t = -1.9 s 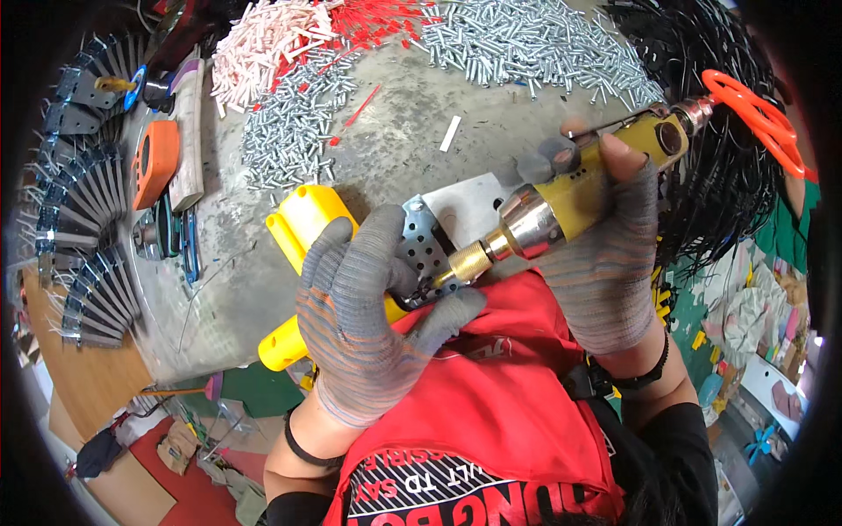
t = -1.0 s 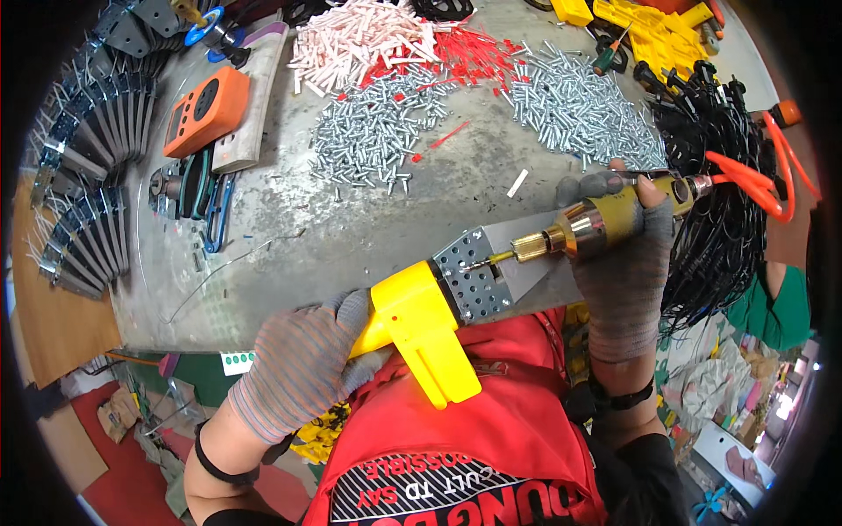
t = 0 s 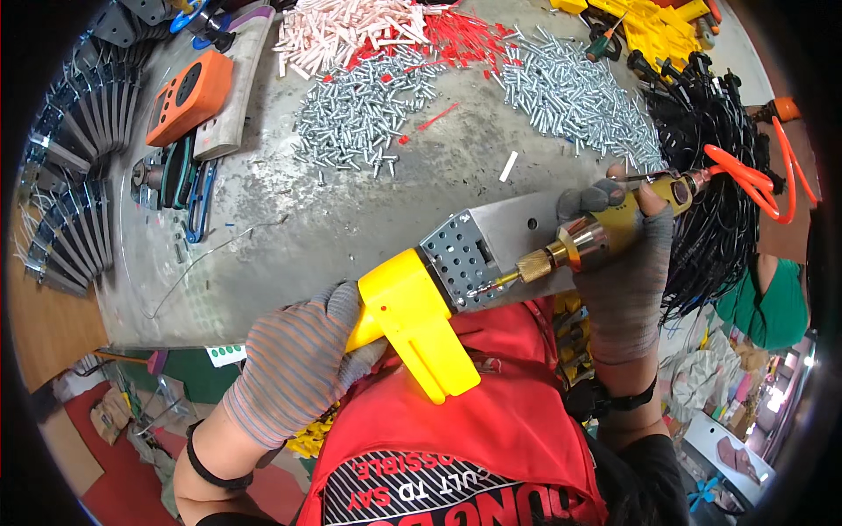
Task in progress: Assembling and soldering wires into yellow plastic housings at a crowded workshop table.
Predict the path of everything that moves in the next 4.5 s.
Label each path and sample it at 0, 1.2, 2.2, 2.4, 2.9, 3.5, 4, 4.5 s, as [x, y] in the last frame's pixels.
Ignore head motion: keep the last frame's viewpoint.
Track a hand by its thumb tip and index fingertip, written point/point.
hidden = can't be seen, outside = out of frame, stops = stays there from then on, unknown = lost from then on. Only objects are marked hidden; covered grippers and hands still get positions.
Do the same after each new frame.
gold pneumatic screwdriver: [612, 226] [740, 246] hidden hidden hidden hidden hidden hidden
assembled yellow pipe welder with cord: [405, 302] [428, 305] hidden [78, 408] [175, 272] [142, 298] stops
left hand: [379, 349]/[346, 304] [359, 379]/[310, 322] unknown
right hand: [648, 186]/[609, 167] [772, 209]/[744, 174] [288, 323]/[286, 296] [181, 93]/[209, 85] [199, 55]/[217, 36] [242, 354]/[236, 335] [263, 349]/[254, 340] [117, 253]/[122, 232]

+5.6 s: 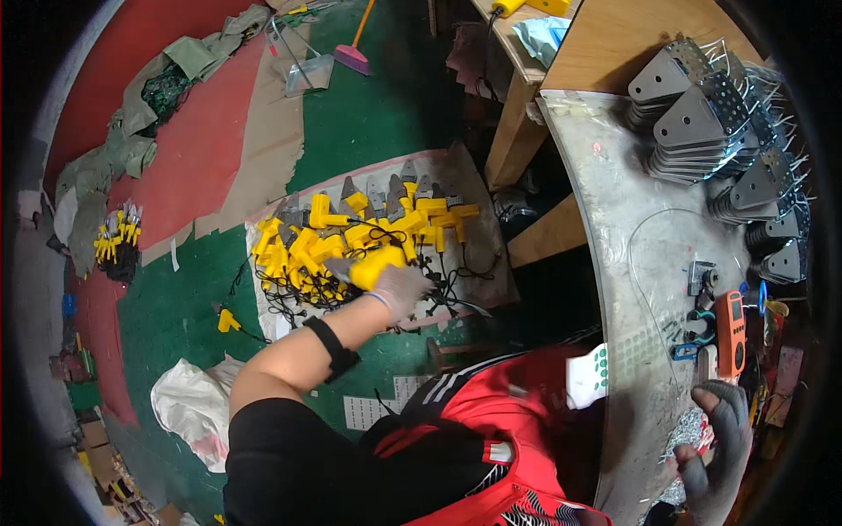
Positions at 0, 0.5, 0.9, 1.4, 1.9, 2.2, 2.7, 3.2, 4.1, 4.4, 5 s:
metal heating plate with two white wires: hidden hidden [672, 88] [652, 462] [625, 479] [636, 499] [642, 490] [635, 491] [624, 492] stops
black plastic ring: hidden hidden hidden hidden hidden [654, 485] [646, 505] hidden hidden hidden hidden
left hand: [411, 298]/[415, 294] [407, 255]/[405, 249] [663, 143]/[660, 99] [615, 452]/[655, 436] [611, 481]/[641, 467] [616, 503]/[643, 494] [617, 503]/[649, 480] [621, 491]/[627, 493] [631, 460]/[649, 437] [620, 431]/[635, 407] [601, 434]/[622, 428]
right hand: [675, 444]/[699, 396] [709, 407]/[723, 372] [710, 401]/[717, 371] [704, 484]/[704, 483] [715, 436]/[719, 434] [653, 500]/[653, 494] [640, 518]/[642, 515] [618, 489]/[620, 481] outside outside outside

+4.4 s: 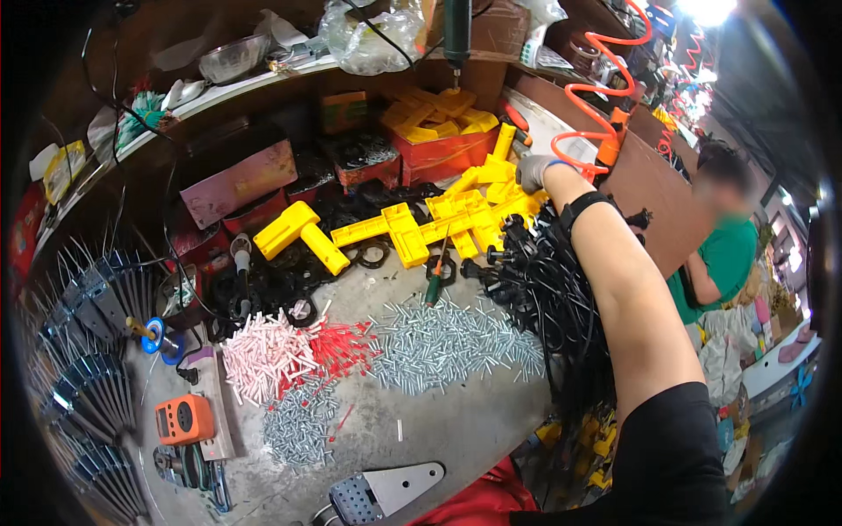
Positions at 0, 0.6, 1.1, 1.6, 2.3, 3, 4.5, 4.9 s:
yellow housing half: hidden hidden [437, 128] [407, 209] stops
left hand: outside/[288, 518] outside/[312, 523] [321, 525]/[312, 523] outside/[305, 520] outside outside/[309, 525] outside/[310, 525] outside
right hand: [527, 189]/[519, 178] [510, 180]/[510, 176] [477, 133]/[467, 127] [478, 114]/[488, 99] [430, 144]/[432, 115] [435, 128]/[431, 103] [375, 134]/[384, 133] [422, 121]/[416, 95]

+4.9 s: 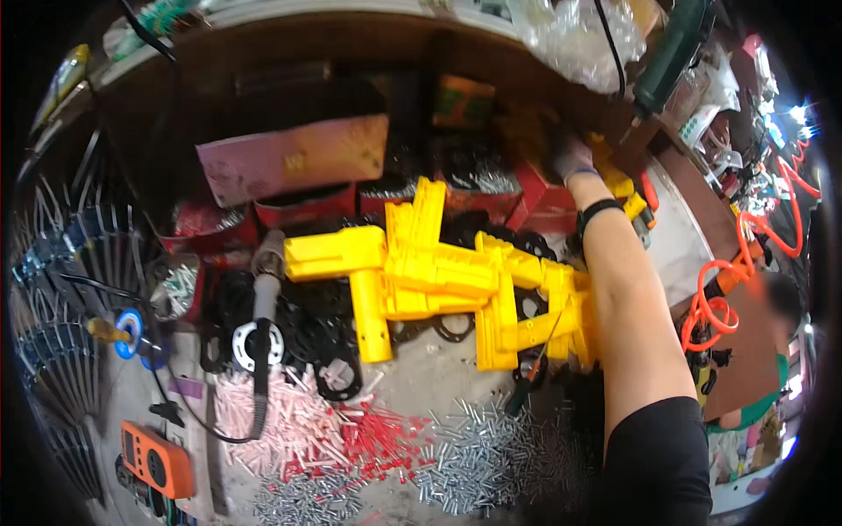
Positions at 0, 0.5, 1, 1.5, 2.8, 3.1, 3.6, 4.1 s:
yellow housing half: hidden hidden hidden [575, 147] hidden outside stops
right hand: [539, 148]/[541, 115] [542, 142]/[541, 128] [547, 159]/[553, 141] [604, 181]/[609, 153] outside [511, 514]/[513, 505] [498, 502]/[506, 493] [520, 504]/[523, 499]

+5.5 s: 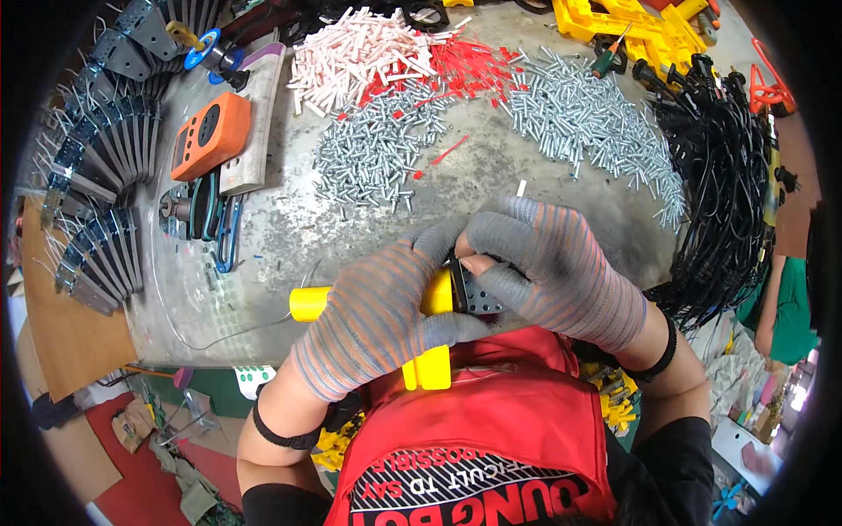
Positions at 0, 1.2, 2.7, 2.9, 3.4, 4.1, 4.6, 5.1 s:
gold pneumatic screwdriver: [772, 191] hidden [728, 222] [644, 213] [624, 215] [622, 216] [620, 189] [618, 175]
metal heating plate with two white wires: [487, 292] [527, 223] [518, 235] [522, 240] [520, 237] [521, 235] [520, 245] [518, 252]
black plastic ring: [458, 285] [462, 247] hidden [463, 281] [471, 282] [470, 283] [459, 247] hidden
left hand: [478, 333]/[456, 232] [490, 280]/[477, 247] [454, 254]/[441, 236] [469, 255]/[454, 247] [477, 254]/[458, 254] [486, 262]/[469, 253] [482, 283]/[466, 247] [483, 279]/[448, 248]
right hand: [473, 282]/[477, 254] [494, 301]/[499, 283] [757, 223]/[725, 162] [681, 182]/[638, 150] [659, 184]/[630, 157] [659, 190]/[628, 166] [652, 155]/[621, 137] [629, 153]/[595, 156]

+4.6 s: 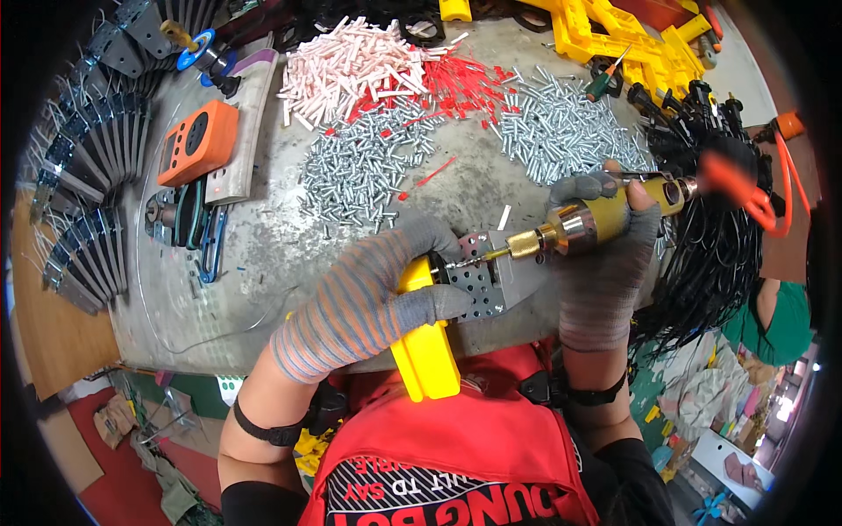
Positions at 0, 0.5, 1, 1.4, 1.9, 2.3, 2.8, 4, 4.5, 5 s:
gold pneumatic screwdriver: [605, 217] [598, 207] [711, 216] [751, 209] [766, 247] stops
metal heating plate with two white wires: [500, 272] [518, 276] [540, 279] [535, 272] [336, 448] [413, 311] [341, 305] [269, 336] stops
black plastic ring: [439, 272] hidden hidden hidden [650, 418] [454, 309] hidden [326, 306] [326, 306] hidden
yellow housing half: [421, 335] [428, 339] [431, 344] [430, 373] [583, 436] [496, 315] [419, 285] [404, 283] stops
black power cord with blue and brown wires: hidden hidden hidden hidden hidden hidden [738, 227] [488, 328] [539, 254] [468, 226]
left hand: [461, 308]/[447, 270] [462, 305]/[429, 270] [468, 309]/[437, 258] [465, 323]/[494, 245] [207, 456]/[263, 86] [445, 366]/[414, 256] [363, 329]/[332, 248] [438, 348]/[435, 340] [294, 138]/[307, 117] [436, 256]/[434, 236]
right hand: [641, 184]/[610, 164] [617, 182]/[582, 183] [713, 219]/[672, 199] [739, 216]/[751, 212] [504, 410]/[538, 270] [531, 327]/[533, 250] [748, 213]/[746, 215] [515, 337]/[511, 306] [549, 252]/[536, 255] [482, 239]/[477, 239]

